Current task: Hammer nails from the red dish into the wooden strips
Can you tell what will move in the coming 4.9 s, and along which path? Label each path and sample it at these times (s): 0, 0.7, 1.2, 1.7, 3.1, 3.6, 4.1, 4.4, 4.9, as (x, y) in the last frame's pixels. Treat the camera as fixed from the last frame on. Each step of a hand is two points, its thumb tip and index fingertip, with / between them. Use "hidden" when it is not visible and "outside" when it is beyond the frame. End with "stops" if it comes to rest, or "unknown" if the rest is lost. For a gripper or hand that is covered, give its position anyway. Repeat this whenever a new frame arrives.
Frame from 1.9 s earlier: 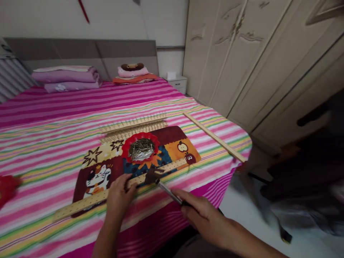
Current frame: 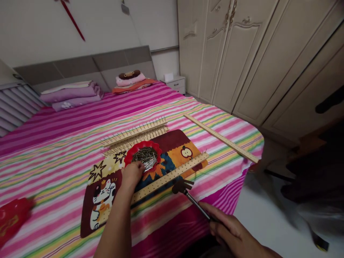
claw hammer: (196, 204) (194, 207) (194, 208) (199, 201) (182, 179) (197, 181) stops
metal nail: hidden (137, 195) (142, 195) (158, 179) (164, 176) hidden hidden hidden hidden
metal nail: hidden hidden hidden hidden hidden hidden (145, 170) (149, 177) (159, 178)
left hand: (143, 166)/(144, 169) (134, 196)/(135, 201) (139, 197)/(139, 200) (160, 177)/(156, 177) (164, 177)/(164, 178) (146, 165)/(145, 168) (146, 168)/(144, 168) (150, 176)/(148, 174) (160, 176)/(158, 176)
right hand: (208, 222)/(195, 203) (205, 226)/(194, 205) (205, 228)/(195, 208) (210, 222)/(200, 202) (196, 194)/(183, 177) (209, 197)/(199, 182) (208, 199)/(198, 183) (209, 202)/(199, 186) (209, 202)/(200, 185)

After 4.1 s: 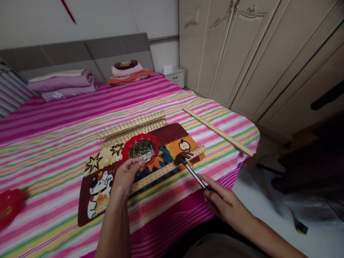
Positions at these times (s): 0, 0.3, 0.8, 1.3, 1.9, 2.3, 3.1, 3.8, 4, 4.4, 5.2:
claw hammer: (193, 173) (193, 175) (194, 175) (183, 177) (175, 175) (195, 175) (193, 178) (193, 180) stops
metal nail: (142, 163) (146, 169) (156, 170) (157, 171) (157, 171) hidden hidden hidden hidden hidden hidden
metal nail: hidden hidden hidden hidden hidden hidden hidden (138, 167) (141, 181) (145, 188) (152, 174)
left hand: (144, 160)/(141, 161) (148, 168)/(145, 167) (157, 168)/(155, 168) (157, 171)/(157, 172) (158, 172)/(159, 173) (143, 159)/(144, 158) (145, 156)/(146, 158) (139, 166)/(135, 169) (139, 181)/(140, 178) (146, 188)/(145, 182) (155, 173)/(152, 172)
right hand: (204, 190)/(195, 175) (205, 193)/(196, 178) (206, 192)/(196, 177) (195, 192)/(183, 177) (188, 190)/(175, 174) (207, 192)/(196, 177) (205, 194)/(194, 178) (203, 196)/(194, 181) stops

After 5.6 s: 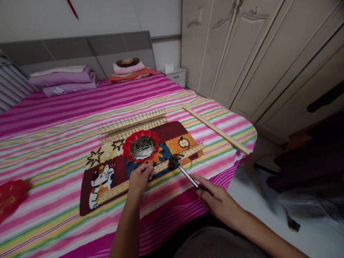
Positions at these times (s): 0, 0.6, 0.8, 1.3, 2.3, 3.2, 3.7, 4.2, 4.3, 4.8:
claw hammer: (187, 176) (167, 169) (165, 172) (186, 167) (188, 170) (187, 175) (176, 174) (165, 173) (161, 171) (179, 166)
metal nail: hidden hidden hidden hidden (133, 149) (147, 170) (149, 170) (149, 171) (150, 171) hidden
left hand: (155, 166)/(153, 166) (154, 168)/(156, 169) (154, 168)/(156, 170) (142, 162)/(145, 160) (135, 149)/(133, 150) (149, 168)/(145, 169) (150, 168)/(148, 169) (150, 171)/(150, 171) (150, 171)/(150, 171) (147, 170)/(148, 169)
right hand: (196, 190)/(187, 175) (179, 181)/(168, 169) (176, 181)/(164, 168) (196, 181)/(187, 168) (197, 184)/(189, 172) (196, 187)/(188, 174) unknown

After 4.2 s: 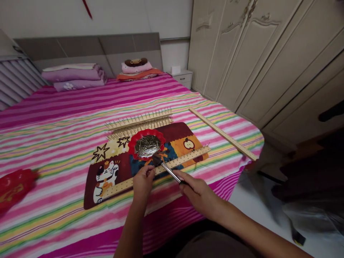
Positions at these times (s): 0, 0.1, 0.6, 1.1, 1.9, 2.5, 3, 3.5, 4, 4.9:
claw hammer: (170, 172) (167, 170) (185, 166) (198, 169) (197, 172) (193, 176) (184, 177) (180, 177) (171, 177) (195, 172)
metal nail: hidden hidden hidden hidden (141, 157) (149, 171) (148, 171) (149, 172) (151, 172) hidden
left hand: (154, 170)/(154, 170) (154, 169)/(154, 170) (151, 168)/(152, 167) (156, 149)/(157, 148) (145, 155)/(141, 155) (149, 169)/(148, 170) (149, 169)/(147, 170) (149, 170)/(148, 171) (150, 171)/(150, 173) (147, 154)/(148, 153)
right hand: (182, 185)/(170, 170) (179, 183)/(166, 168) (196, 183)/(187, 169) (208, 183)/(200, 170) (206, 186)/(197, 173) (202, 190)/(194, 176) (193, 192)/(184, 178) (191, 191)/(180, 177) (183, 190)/(170, 177) (205, 187)/(196, 174)

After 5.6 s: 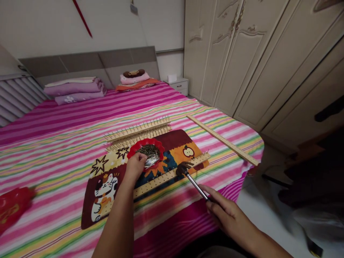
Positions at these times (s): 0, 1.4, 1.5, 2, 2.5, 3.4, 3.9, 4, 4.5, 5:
claw hammer: (196, 185) (192, 192) (192, 192) (189, 194) (164, 190) (196, 181) (195, 181) (195, 181) (195, 185) (191, 189)
metal nail: (146, 158) (141, 183) (142, 183) (145, 185) (146, 185) hidden hidden hidden hidden hidden
metal nail: hidden hidden hidden hidden hidden hidden hidden hidden (133, 175) (140, 188)
left hand: (146, 157)/(146, 159) (140, 180)/(137, 181) (142, 180)/(138, 181) (144, 184)/(142, 182) (146, 184)/(141, 179) (145, 166)/(147, 165) (150, 162)/(151, 165) (149, 161)/(150, 163) (135, 174)/(133, 175) (141, 187)/(140, 189)
right hand: (205, 201)/(196, 185) (201, 209)/(192, 192) (201, 209)/(192, 192) (199, 210)/(189, 194) (175, 202)/(162, 188) (205, 195)/(197, 181) (205, 195)/(196, 181) (204, 197)/(195, 182) (204, 201)/(195, 186) (200, 205)/(191, 189)

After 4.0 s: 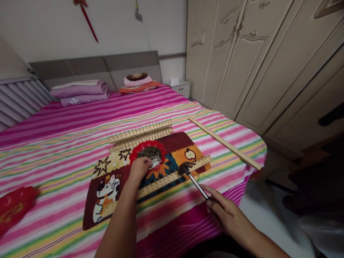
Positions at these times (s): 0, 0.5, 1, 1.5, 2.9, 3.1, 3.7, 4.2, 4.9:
claw hammer: (197, 184) (196, 188) (193, 192) (188, 194) (200, 189) (199, 190) (196, 192) (195, 196) (194, 196)
metal nail: hidden (135, 177) (142, 190) (142, 191) hidden hidden hidden hidden hidden
metal nail: hidden hidden hidden hidden hidden hidden (139, 163) (129, 193) (135, 190)
left hand: (151, 163)/(152, 165) (137, 176)/(135, 176) (143, 189)/(141, 190) (143, 190)/(142, 191) (144, 168)/(146, 168) (142, 167)/(144, 168) (139, 164)/(140, 168) (127, 192)/(128, 186) (136, 188)/(135, 186)
right hand: (206, 200)/(197, 185) (206, 204)/(197, 189) (202, 208)/(193, 192) (197, 211)/(188, 195) (210, 205)/(200, 189) (208, 204)/(199, 190) (205, 208)/(197, 193) (205, 213)/(196, 195) (203, 214)/(195, 196)

